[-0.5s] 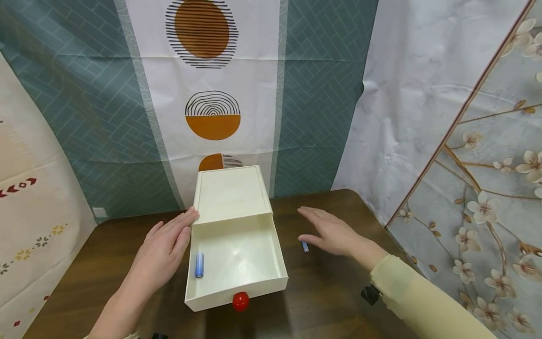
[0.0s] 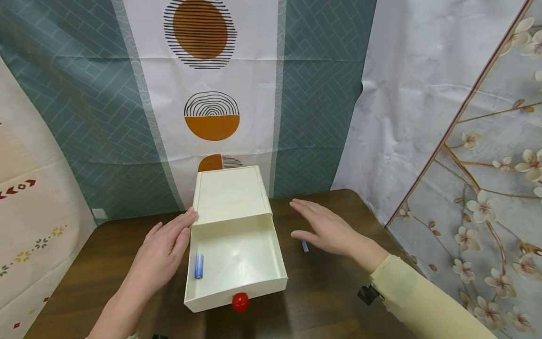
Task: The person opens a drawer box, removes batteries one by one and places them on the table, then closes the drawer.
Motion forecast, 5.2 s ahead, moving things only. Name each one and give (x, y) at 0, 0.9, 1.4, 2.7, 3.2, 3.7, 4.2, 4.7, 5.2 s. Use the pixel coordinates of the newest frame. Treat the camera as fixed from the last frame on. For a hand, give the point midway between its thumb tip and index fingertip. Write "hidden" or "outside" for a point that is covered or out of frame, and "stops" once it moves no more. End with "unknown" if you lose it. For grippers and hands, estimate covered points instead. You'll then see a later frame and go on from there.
right hand: (289, 220) (278, 221) (270, 221) (237, 234) (224, 242) (212, 254) (207, 258) (203, 258) (200, 259)

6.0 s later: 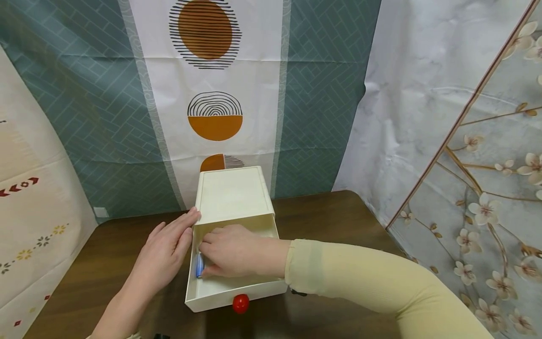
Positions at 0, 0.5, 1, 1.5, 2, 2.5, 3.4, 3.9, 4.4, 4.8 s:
blue battery: (200, 266) (200, 267) (199, 266) (204, 266) (208, 260) (216, 251) (242, 236) (263, 229) (281, 222) (292, 217)
right hand: (200, 264) (198, 266) (199, 266) (202, 266) (209, 263) (213, 253) (240, 239) (261, 232) (279, 225) (290, 220)

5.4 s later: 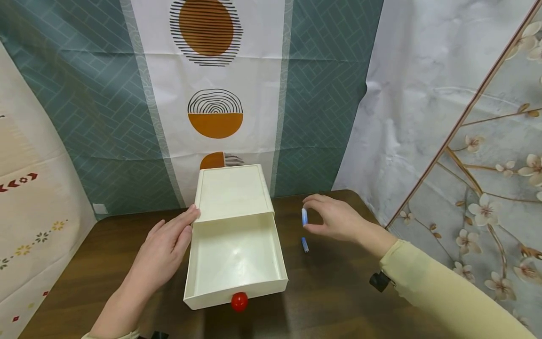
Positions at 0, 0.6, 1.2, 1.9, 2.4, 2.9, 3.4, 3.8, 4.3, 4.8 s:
blue battery: (305, 217) (312, 223) (315, 231) (317, 239) (314, 242) stops
right hand: (303, 219) (309, 225) (312, 233) (313, 241) (311, 243) stops

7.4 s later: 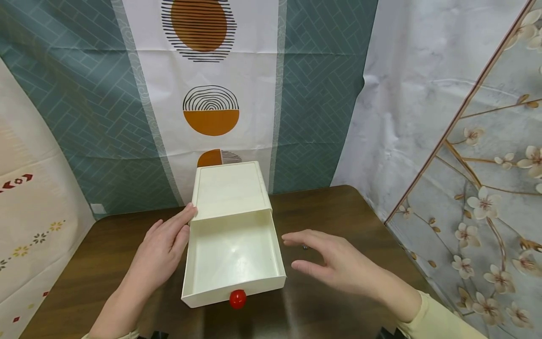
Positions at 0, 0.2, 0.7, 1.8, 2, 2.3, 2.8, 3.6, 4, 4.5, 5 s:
cream drawer with red knob: (233, 259) (233, 259) (233, 259) (233, 259) (233, 259) (233, 259) (234, 259) (234, 257) (233, 252) (232, 247) (231, 243)
right hand: (285, 254) (282, 259) (274, 275) (250, 318) (247, 317) (240, 317) (236, 315) (236, 306) (235, 295) (234, 283) (232, 272)

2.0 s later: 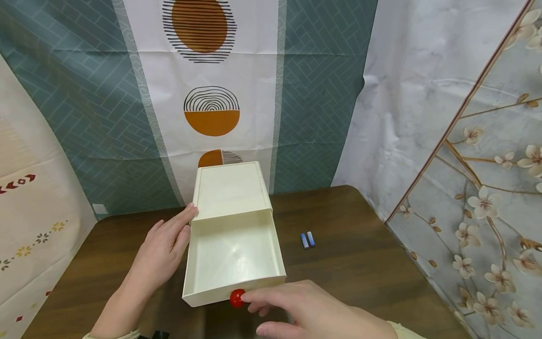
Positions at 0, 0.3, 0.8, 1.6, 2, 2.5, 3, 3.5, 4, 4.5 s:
cream drawer with red knob: (234, 259) (234, 259) (234, 258) (234, 257) (233, 251) (233, 247) (232, 242) (232, 240) (232, 235) (232, 232)
right hand: (248, 316) (241, 316) (236, 314) (237, 305) (236, 295) (235, 282) (233, 271) (232, 261) (231, 251) (231, 245)

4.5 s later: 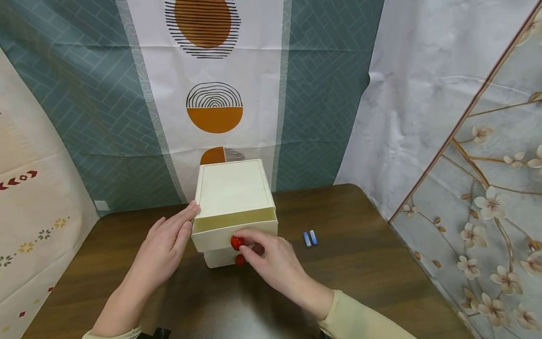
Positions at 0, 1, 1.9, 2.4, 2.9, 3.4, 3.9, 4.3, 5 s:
right hand: (233, 243) (233, 232) (233, 228) (234, 228) (238, 230) (243, 241) (241, 246) (239, 245) (235, 246)

